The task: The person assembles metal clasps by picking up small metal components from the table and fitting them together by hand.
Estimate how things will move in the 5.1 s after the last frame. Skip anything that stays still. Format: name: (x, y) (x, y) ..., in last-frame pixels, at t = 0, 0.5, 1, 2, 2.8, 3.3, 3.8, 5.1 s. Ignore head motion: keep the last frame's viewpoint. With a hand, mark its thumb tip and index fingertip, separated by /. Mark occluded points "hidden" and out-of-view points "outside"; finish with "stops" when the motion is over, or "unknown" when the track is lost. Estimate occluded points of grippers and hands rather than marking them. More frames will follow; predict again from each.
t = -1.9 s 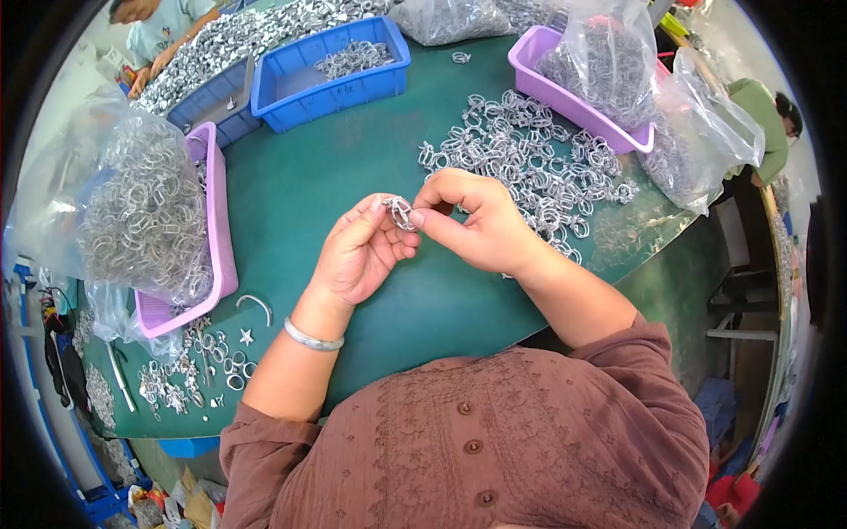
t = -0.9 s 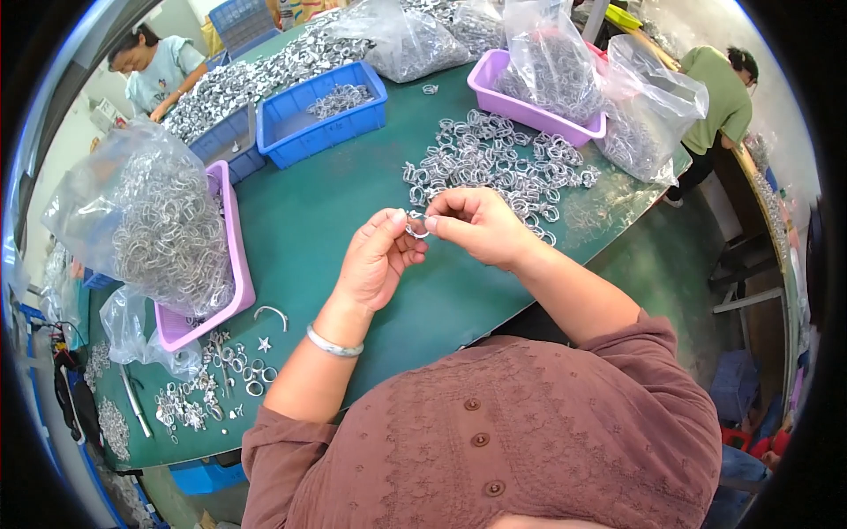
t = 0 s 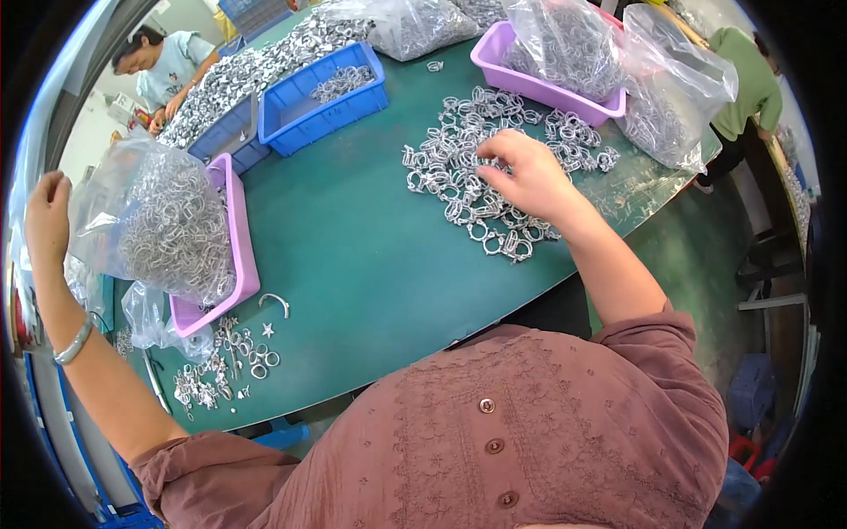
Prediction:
silver metal ring clasp: hidden hidden (426, 204) (412, 211) stops
left hand: (62, 175)/(58, 173) (206, 167)/(204, 148) (413, 212)/(420, 206) (396, 211)/(412, 192) (389, 205)/(414, 195) (384, 206)/(411, 199) (386, 206)/(402, 203) (411, 224)/(379, 175)
right hand: (484, 170)/(485, 157) (443, 192)/(439, 175) (443, 206)/(427, 189) (423, 226)/(427, 198) (423, 223)/(425, 199) (424, 225)/(424, 198) (424, 216)/(421, 200) (431, 214)/(420, 191)

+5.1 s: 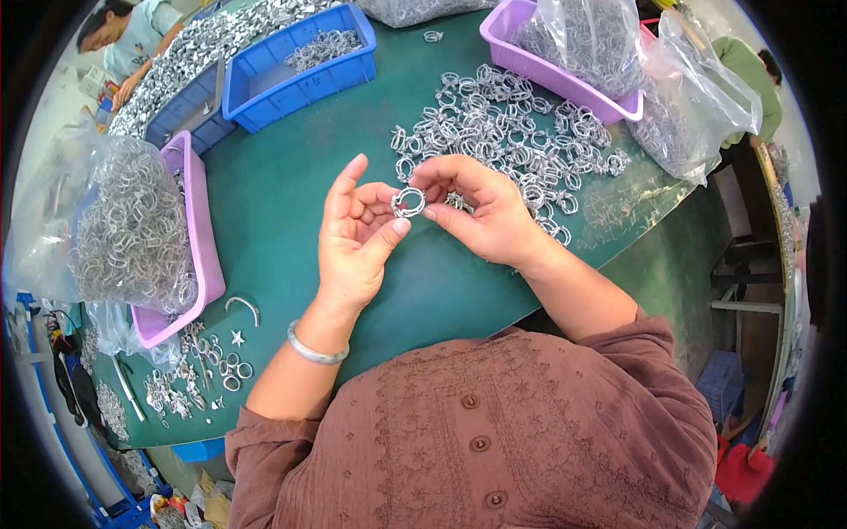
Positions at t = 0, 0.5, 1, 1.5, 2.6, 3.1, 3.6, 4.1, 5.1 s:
silver metal ring clasp: (409, 202) (410, 201) (407, 202) (375, 224) (385, 244) (390, 250) (382, 248) (377, 253) (375, 240)
silver metal ring clasp: hidden hidden hidden hidden (386, 192) (392, 205) (384, 203) (381, 212) (387, 197)
left hand: (405, 222)/(368, 160) (405, 222)/(361, 157) (403, 219)/(369, 163) (353, 204)/(377, 183) (371, 202)/(402, 193) (372, 206)/(404, 214) (360, 197)/(391, 214) (350, 196)/(383, 230) (360, 193)/(384, 212)
right hand: (430, 212)/(419, 185) (430, 211)/(423, 161) (426, 212)/(420, 163) (430, 168)/(427, 146) (397, 217)/(397, 179) (407, 214)/(405, 136) (448, 58)/outside (404, 214)/(385, 193) (406, 203)/(397, 182)

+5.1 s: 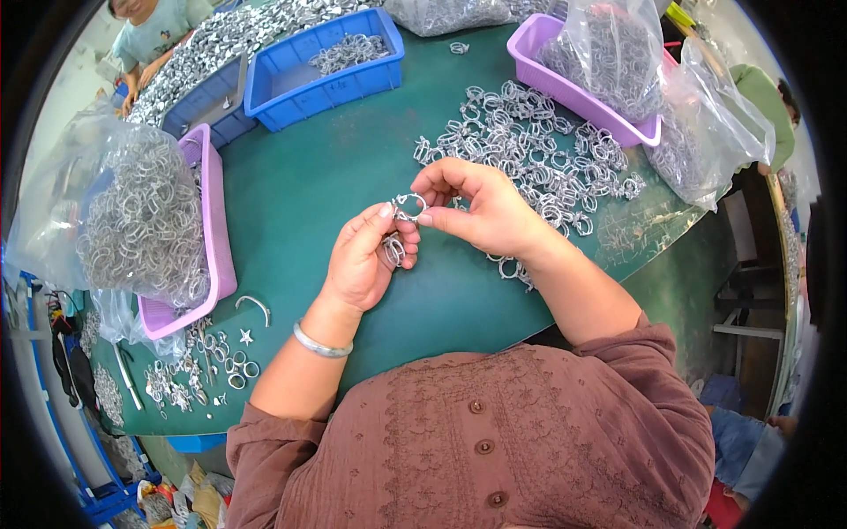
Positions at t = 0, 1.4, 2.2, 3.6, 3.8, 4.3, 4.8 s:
left hand: (381, 202)/(404, 222) (382, 203)/(397, 221) (380, 200)/(396, 220) (387, 204)/(402, 212) (386, 205)/(402, 209) (398, 210)/(405, 188) (386, 206)/(408, 202)

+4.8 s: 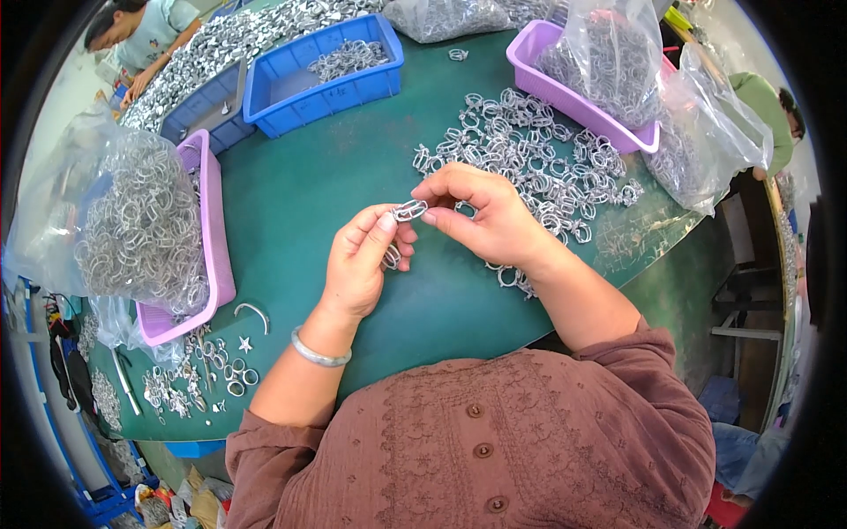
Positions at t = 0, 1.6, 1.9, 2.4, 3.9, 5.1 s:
silver metal ring clasp: (410, 210) (404, 218) (403, 219) (403, 218) (368, 238) (385, 243)
silver metal ring clasp: hidden hidden hidden hidden (408, 185) (399, 206)
left hand: (385, 214)/(407, 210) (368, 202)/(398, 244) (366, 202)/(395, 247) (366, 203)/(395, 249) (357, 203)/(379, 200) (372, 205)/(394, 210)
right hand: (432, 215)/(422, 196) (424, 230)/(413, 204) (425, 225)/(414, 206) (426, 226)/(415, 208) (435, 172)/(425, 153) (413, 223)/(413, 192)

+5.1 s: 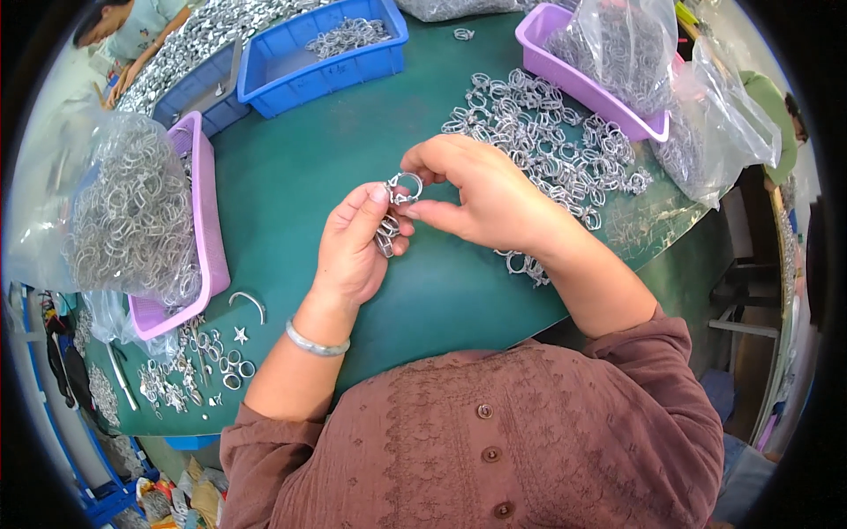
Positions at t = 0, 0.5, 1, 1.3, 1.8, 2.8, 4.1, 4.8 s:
left hand: (376, 187)/(399, 193) (378, 193)/(405, 200) (372, 187)/(407, 199) (371, 187)/(407, 199) (371, 188)/(402, 201) (370, 186)/(401, 205) (389, 194)/(405, 191) (395, 195)/(403, 191)
right hand: (420, 207)/(421, 173) (428, 214)/(424, 182) (429, 214)/(427, 185) (426, 216)/(428, 186) (424, 215)/(425, 185) (425, 206)/(423, 186) (428, 187)/(429, 174) (424, 188)/(425, 179)

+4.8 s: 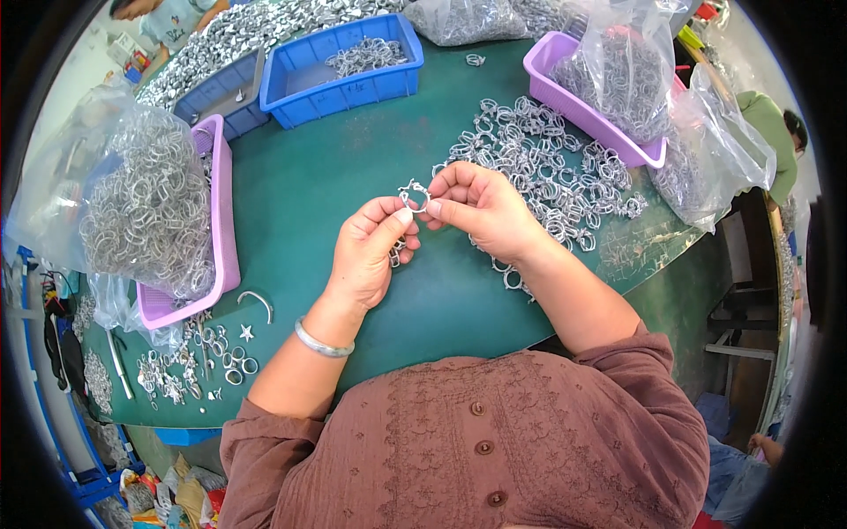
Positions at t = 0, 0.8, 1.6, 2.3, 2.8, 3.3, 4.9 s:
silver metal ring clasp: (394, 259) (390, 255) (392, 259) (403, 268) (401, 270) (402, 271) (413, 263)
silver metal ring clasp: (398, 246) (394, 240) (397, 242) (408, 253) (405, 254) (407, 254) (416, 246)
silver metal ring clasp: (414, 197) (413, 194) (412, 206) (425, 217) (424, 219) (436, 220) (438, 213)
left hand: (403, 210)/(411, 206) (397, 208)/(408, 204) (387, 202)/(409, 203) (405, 224)/(428, 189) (404, 216)/(434, 197) (407, 212)/(429, 216) (413, 200)/(433, 217)
right hand: (431, 204)/(431, 196) (433, 201)/(430, 196) (434, 211)/(434, 200) (450, 232)/(452, 219) (449, 233)/(451, 224) (458, 223)/(448, 222) (773, 377)/(786, 374)

